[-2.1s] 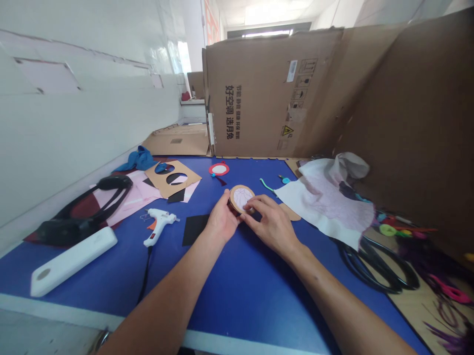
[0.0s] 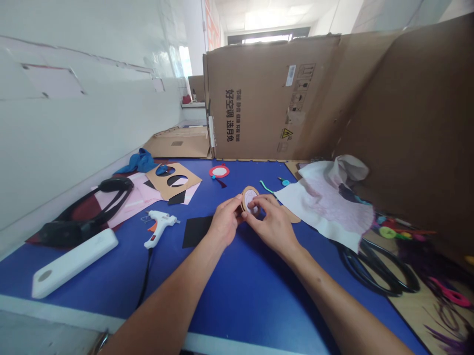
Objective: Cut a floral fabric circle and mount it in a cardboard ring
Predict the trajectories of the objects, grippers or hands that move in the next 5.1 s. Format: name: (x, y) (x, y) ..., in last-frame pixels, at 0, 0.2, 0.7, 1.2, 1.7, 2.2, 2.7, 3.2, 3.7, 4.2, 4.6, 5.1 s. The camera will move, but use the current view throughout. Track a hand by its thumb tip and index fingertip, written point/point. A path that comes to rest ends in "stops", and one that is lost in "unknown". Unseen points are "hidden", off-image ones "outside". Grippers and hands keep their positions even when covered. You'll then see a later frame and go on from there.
cardboard ring with floral fabric circle: (250, 200) (250, 200) (250, 202) (249, 207) (241, 202) (250, 218) (246, 230) (247, 228) (242, 226) stops
red round ornament with bead and tassel: (219, 172) (219, 172) (219, 172) (219, 172) (219, 172) (219, 172) (219, 172) (220, 176) (231, 185) (226, 188) (242, 197) (252, 204)
left hand: (245, 194)/(248, 198) (245, 195)/(248, 199) (244, 195)/(247, 199) (241, 203)/(240, 205) (230, 200)/(231, 197) (247, 208)/(245, 206) (241, 217)/(247, 214) (242, 217)/(247, 213) (229, 197)/(225, 179) (227, 183)/(226, 185) (241, 191)/(242, 189) (253, 198)/(253, 197)
right hand: (246, 212)/(249, 210) (247, 212)/(249, 211) (248, 212)/(248, 212) (261, 203)/(259, 207) (265, 197)/(266, 199) (258, 204)/(259, 199) (227, 168)/(230, 165) (220, 169)/(222, 168) (232, 175)/(233, 178) (258, 176)/(258, 181) (254, 186)/(250, 189) (258, 189)/(263, 198)

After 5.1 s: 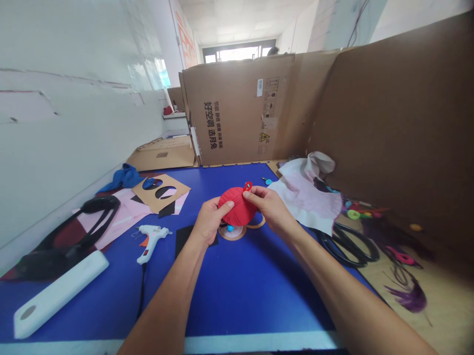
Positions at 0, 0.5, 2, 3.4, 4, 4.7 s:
red round ornament with bead and tassel: (237, 206) (249, 201) (227, 200) (220, 190) (223, 195) (228, 192)
left hand: (238, 201)/(239, 199) (244, 206)/(245, 211) (237, 203)/(237, 203) (215, 191)/(216, 192) (222, 193)/(226, 194) (237, 204)/(235, 198)
right hand: (242, 192)/(247, 199) (253, 187)/(259, 196) (238, 205)/(235, 204) (239, 202)/(242, 188) (238, 206)/(232, 203) (239, 203)/(236, 203)

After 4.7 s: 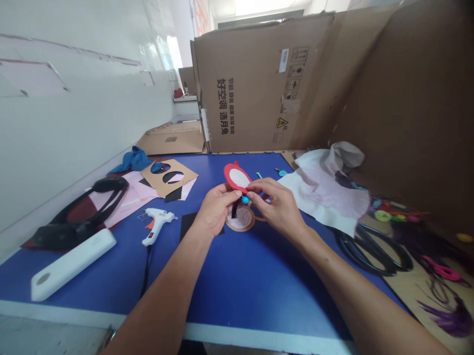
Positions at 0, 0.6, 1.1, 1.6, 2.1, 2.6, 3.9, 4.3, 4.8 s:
red round ornament with bead and tassel: (238, 178) (237, 184) (236, 188) (237, 190) (237, 189) (236, 190) (240, 186) (245, 181) (249, 184)
left hand: (247, 192)/(245, 186) (246, 193)/(242, 194) (243, 194)/(240, 194) (243, 192)/(239, 196) (245, 191)/(242, 196) (246, 192)/(241, 197) (245, 191)/(244, 190) (250, 194)/(247, 193) (250, 199)/(249, 198)
right hand: (249, 193)/(246, 192) (246, 195)/(245, 193) (249, 193)/(245, 196) (250, 192)/(247, 197) (251, 191)/(249, 198) (251, 191)/(249, 197) (257, 182)/(257, 182) (256, 182)/(259, 187) (254, 189)/(261, 189)

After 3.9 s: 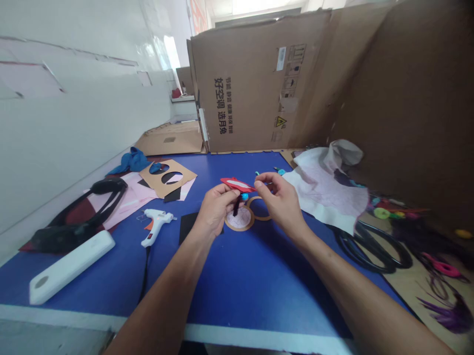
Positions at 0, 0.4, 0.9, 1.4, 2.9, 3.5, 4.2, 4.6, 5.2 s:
red round ornament with bead and tassel: (238, 185) (244, 181) (248, 184) (245, 189) (235, 190) (234, 191) (233, 190) (236, 190) (238, 183)
left hand: (244, 191)/(243, 189) (248, 194)/(245, 193) (249, 198)/(248, 198) (244, 195)/(245, 196) (244, 193)/(243, 197) (245, 195)/(243, 199) (245, 194)/(242, 198) (245, 195)/(242, 196) (243, 192)/(242, 192)
right hand: (256, 182)/(256, 181) (255, 181)/(258, 187) (253, 188)/(260, 188) (255, 186)/(265, 178) (248, 193)/(245, 197) (248, 193)/(246, 198) (248, 192)/(245, 198) (248, 191)/(245, 198) (257, 181)/(256, 179)

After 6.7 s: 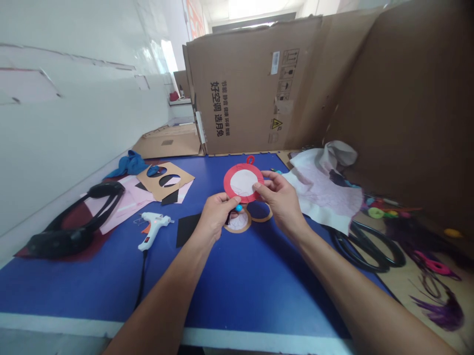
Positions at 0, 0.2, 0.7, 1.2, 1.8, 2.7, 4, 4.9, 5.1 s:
cardboard ring with floral fabric circle: (237, 220) (237, 220) (237, 220) (237, 220) (237, 220) (236, 220) (240, 206) (240, 205) (238, 210)
left hand: (246, 195)/(242, 201) (246, 196)/(243, 200) (247, 197)/(245, 201) (242, 187)/(243, 199) (229, 194)/(229, 191) (229, 218)/(229, 209) (240, 203)/(238, 205) (240, 200)/(239, 199) (243, 205)/(240, 203)
right hand: (254, 183)/(259, 175) (252, 183)/(256, 179) (253, 184)/(255, 181) (253, 184)/(255, 183) (255, 183)/(259, 184) (248, 212)/(252, 218) (246, 198)/(249, 188) (246, 201)/(246, 185) (244, 205)/(241, 188)

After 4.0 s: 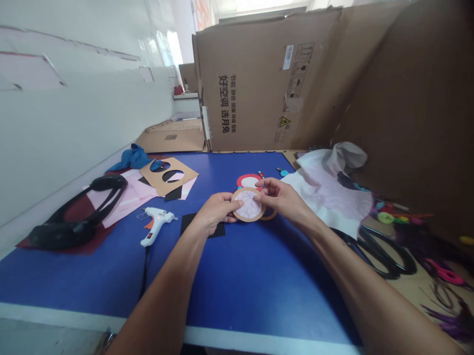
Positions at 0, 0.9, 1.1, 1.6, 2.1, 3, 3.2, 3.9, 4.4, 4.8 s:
cardboard ring with floral fabric circle: (248, 205) (248, 204) (247, 209) (243, 201) (247, 203) (215, 182) (217, 183) (219, 185) (223, 187) (220, 186)
left hand: (247, 201)/(244, 204) (246, 198)/(245, 198) (249, 204)/(246, 202) (243, 197)/(241, 197) (247, 198)/(244, 199) (213, 181)/(211, 178) (213, 181)/(211, 180) (217, 183)/(215, 181) (222, 184)/(219, 184) (218, 183)/(216, 184)
right hand: (253, 197)/(256, 187) (253, 200)/(253, 183) (251, 204)/(248, 186) (249, 204)/(247, 187) (250, 198)/(251, 184) (273, 184)/(272, 178) (262, 195)/(258, 192) (256, 213)/(249, 213) (256, 204)/(249, 204) (259, 203)/(252, 203)

